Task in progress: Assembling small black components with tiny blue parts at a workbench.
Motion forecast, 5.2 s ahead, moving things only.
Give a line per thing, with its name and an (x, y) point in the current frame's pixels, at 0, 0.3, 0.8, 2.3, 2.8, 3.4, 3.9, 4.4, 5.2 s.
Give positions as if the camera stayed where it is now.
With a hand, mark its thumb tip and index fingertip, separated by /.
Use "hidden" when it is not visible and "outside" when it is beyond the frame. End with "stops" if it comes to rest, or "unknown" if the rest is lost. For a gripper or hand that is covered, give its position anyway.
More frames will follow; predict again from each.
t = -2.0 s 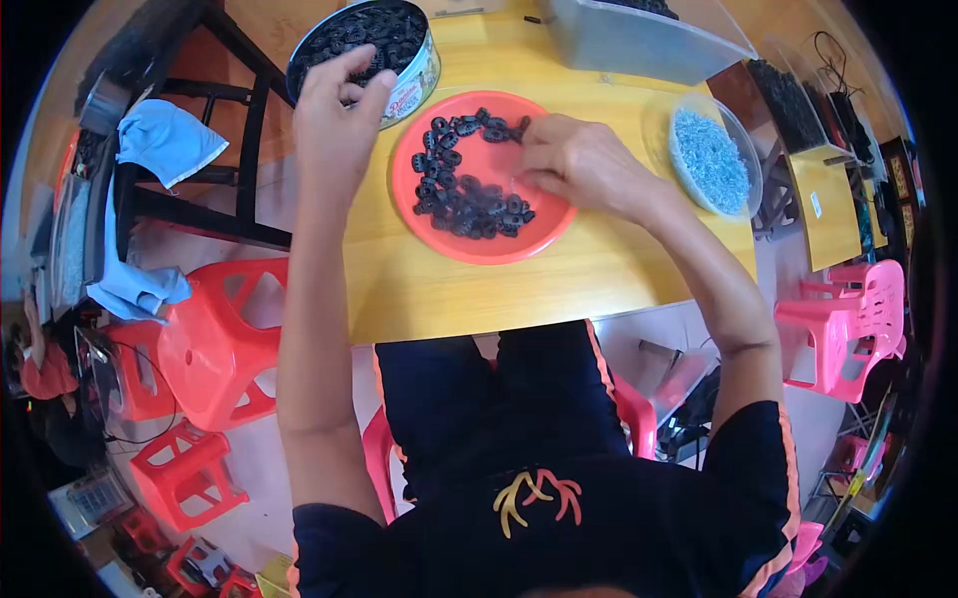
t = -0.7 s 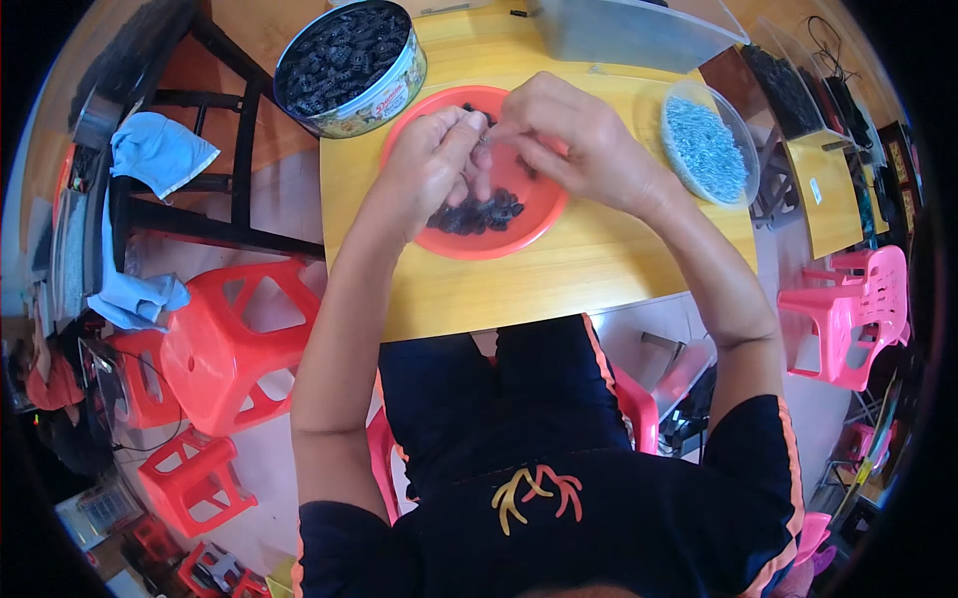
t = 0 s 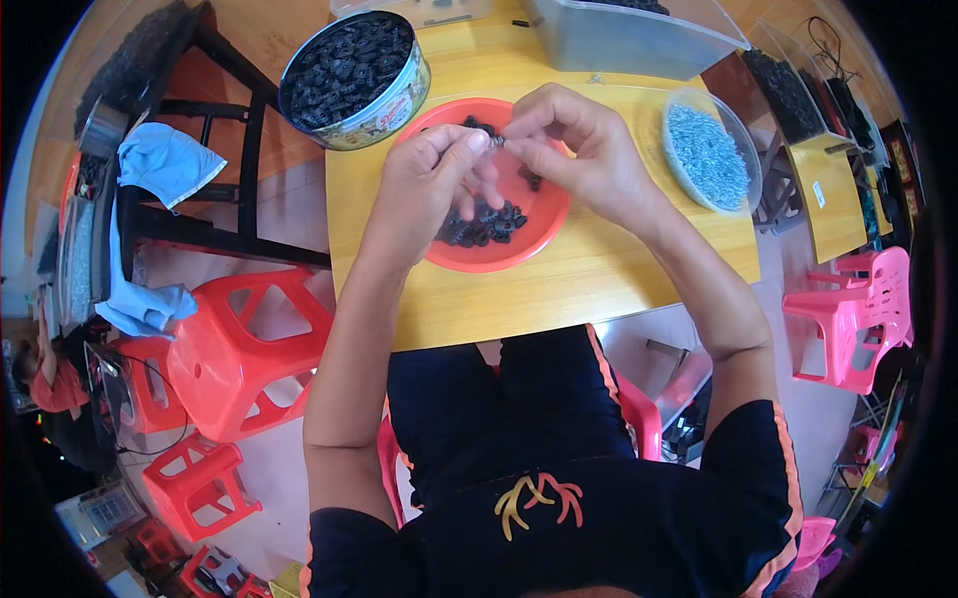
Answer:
black oval plastic housing: hidden hidden hidden hidden hidden hidden (509, 185) (494, 165) (511, 198)
small black plunger with spring: (497, 141) (500, 134) (503, 136) (511, 140) (525, 134) (536, 161) (535, 174) (530, 181) (520, 197)
left hand: (480, 136)/(490, 153) (492, 131)/(489, 129) (488, 136)/(486, 133) (492, 145)/(499, 174) (475, 135)/(472, 147) (457, 182)/(468, 164) (502, 202)/(504, 172) (482, 171)/(486, 148) (496, 206)/(492, 177)
right hand: (518, 146)/(514, 136) (519, 141)/(518, 136) (518, 142)/(517, 135) (531, 145)/(527, 133) (541, 139)/(540, 132) (543, 160)/(546, 156) (549, 179)/(552, 165) (546, 195)/(550, 180) (533, 215)/(529, 197)

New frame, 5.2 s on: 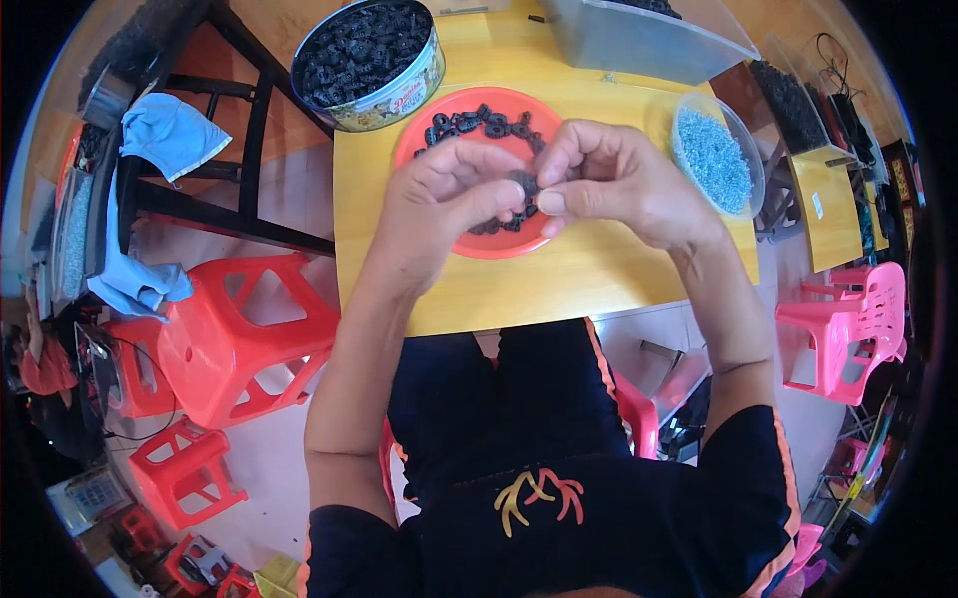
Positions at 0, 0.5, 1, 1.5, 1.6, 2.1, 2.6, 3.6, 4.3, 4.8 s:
black oval plastic housing: (525, 185) (413, 153) (402, 191) (398, 201) (405, 200) (429, 203) (432, 202) (438, 202) (439, 201) (451, 199)
left hand: (511, 192)/(507, 164) (401, 165)/(411, 140) (387, 202)/(396, 175) (385, 212)/(391, 187) (387, 209)/(400, 190) (416, 213)/(424, 189) (419, 212)/(425, 191) (427, 212)/(430, 193) (426, 209)/(430, 191) (438, 206)/(444, 187)
right hand: (550, 202)/(545, 185) (545, 167)/(543, 154) (521, 183)/(514, 172) (546, 129)/(540, 118) (562, 146)/(555, 135) (542, 170)/(544, 162) (533, 145)/(527, 132) (548, 172)/(548, 160) (552, 163)/(545, 156) (522, 157)/(517, 137)

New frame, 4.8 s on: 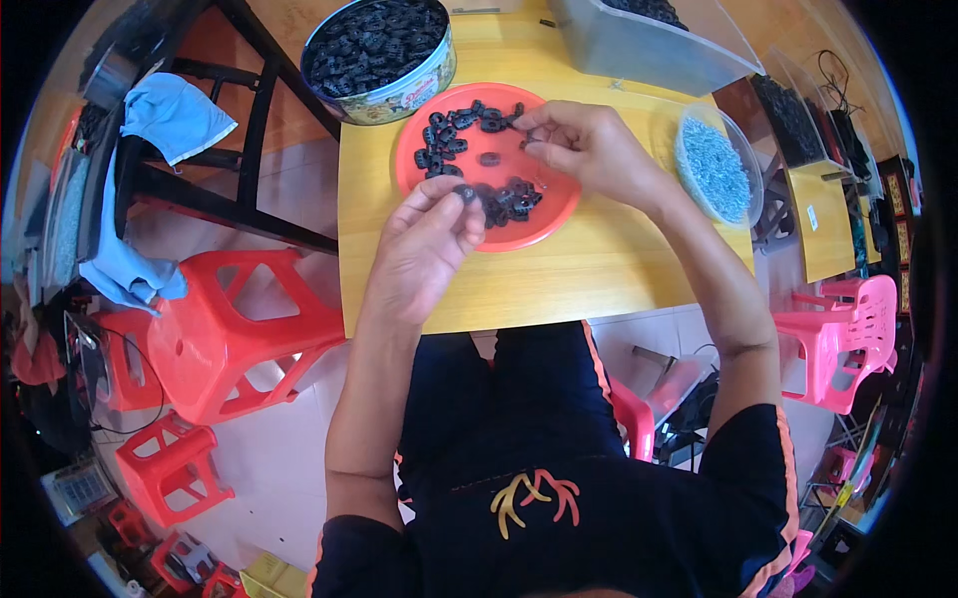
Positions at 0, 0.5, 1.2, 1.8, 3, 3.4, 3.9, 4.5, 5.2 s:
black oval plastic housing: (464, 194) (485, 188) (497, 197) (508, 196) (520, 193) (522, 198) (523, 206) (529, 199) (544, 206)
small black plunger: (530, 138) (511, 177) (513, 192) (518, 195) (529, 191) (532, 194) (535, 204) (542, 195) (555, 207)
left hand: (451, 201)/(458, 182) (470, 194)/(479, 173) (488, 204)/(490, 188) (498, 198)/(500, 180) (515, 204)/(512, 187) (518, 208)/(517, 191) (522, 214)/(521, 201) (530, 214)/(526, 185) (540, 219)/(544, 186)
right hand: (535, 157)/(530, 137) (520, 180)/(500, 170) (521, 194)/(517, 183) (526, 189)/(528, 183) (548, 188)/(534, 177) (548, 194)/(544, 195) (548, 209)/(553, 211) (552, 190)/(559, 204) (562, 205)/(536, 207)

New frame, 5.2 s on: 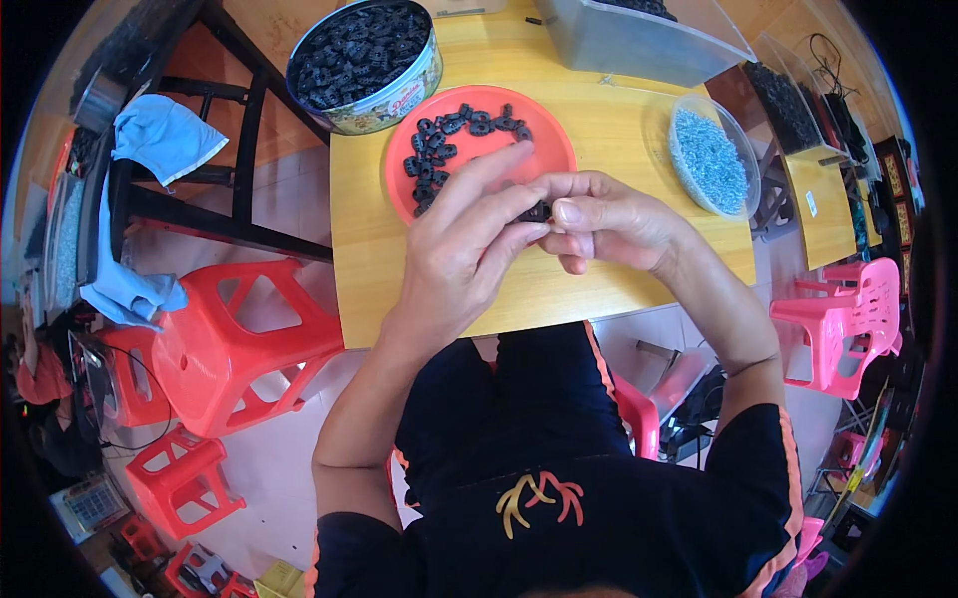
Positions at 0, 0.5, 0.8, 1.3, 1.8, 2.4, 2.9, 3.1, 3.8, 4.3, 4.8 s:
black oval plastic housing: (534, 212) (515, 179) hidden hidden hidden hidden hidden hidden hidden hidden hidden
black oval plastic housing: (479, 165) (479, 165) (479, 165) (481, 165) (491, 183) (504, 204) (439, 184) (449, 188) (485, 214) (511, 235) (520, 325)
small black plunger: (546, 212) (526, 177) hidden hidden hidden hidden hidden hidden hidden hidden hidden
left hand: (532, 225)/(533, 192) (501, 184)/(504, 152) (374, 73)/(355, 42) (432, 162)/(431, 134) (482, 200)/(481, 173) (504, 219)/(498, 196) (439, 197)/(434, 171) (447, 199)/(441, 178) (490, 223)/(485, 206) (516, 243)/(512, 223) (521, 351)/(520, 305)
right hand: (552, 211)/(528, 213) (548, 186)/(516, 188) (565, 124)/(560, 121) (493, 168)/(492, 158) (508, 189)/(497, 173) (532, 200)/(518, 182) (544, 191)/(542, 178) (542, 179)/(546, 169) (533, 186)/(531, 178) (538, 229)/(538, 223) (553, 146)/(559, 151)

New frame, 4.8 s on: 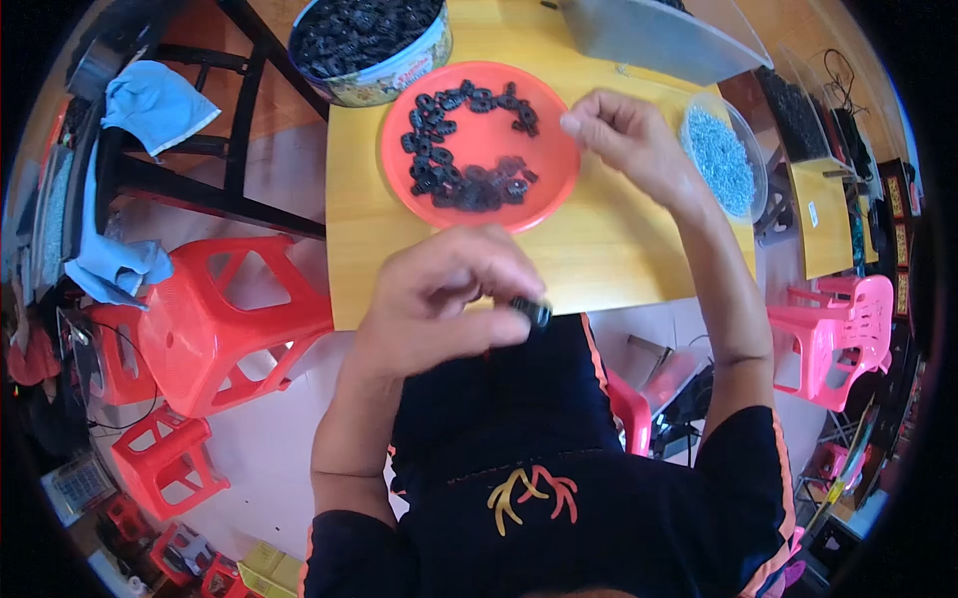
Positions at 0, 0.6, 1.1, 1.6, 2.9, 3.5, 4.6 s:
black oval plastic housing: (530, 312) (522, 367) (514, 410) (489, 190) (501, 175) (506, 165) (507, 178)
left hand: (524, 340)/(527, 291) outside (502, 430)/(536, 382) (480, 200)/(481, 182) (497, 184)/(499, 171) (509, 175)/(510, 159) (512, 187)/(512, 177)
right hand: (563, 126)/(568, 133) (527, 125)/(528, 114) (517, 126)/(511, 114) (522, 122)/(522, 111) (521, 170)/(518, 163) (531, 160)/(526, 156) (533, 172)/(533, 176)

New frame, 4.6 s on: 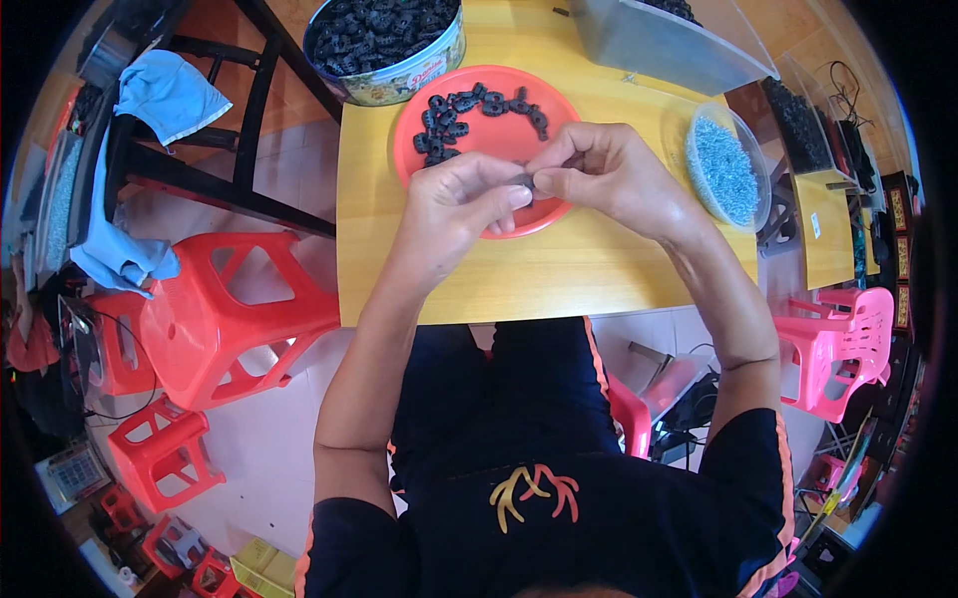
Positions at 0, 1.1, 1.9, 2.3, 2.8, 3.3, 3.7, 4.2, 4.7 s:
black oval plastic housing: (519, 182) (529, 186) (517, 174) (523, 176) (532, 179) (542, 187) (545, 187) stops
small black plunger: (531, 179) (540, 184) (536, 177) (535, 173) (547, 176) (555, 186) (558, 186) stops
left hand: (524, 192)/(524, 183) (529, 195)/(531, 185) (522, 186)/(521, 170) (524, 188)/(523, 168) (526, 193)/(525, 169) (544, 203)/(540, 182) (545, 201)/(544, 183) (548, 199)/(544, 178) (548, 201)/(554, 173)
right hand: (544, 178)/(544, 182) (552, 180)/(557, 180) (535, 170)/(540, 171) (549, 171)/(539, 162) (554, 181)/(552, 178) (562, 178)/(570, 195) (569, 184)/(570, 194) (570, 186)/(573, 192) (575, 191)/(550, 187)

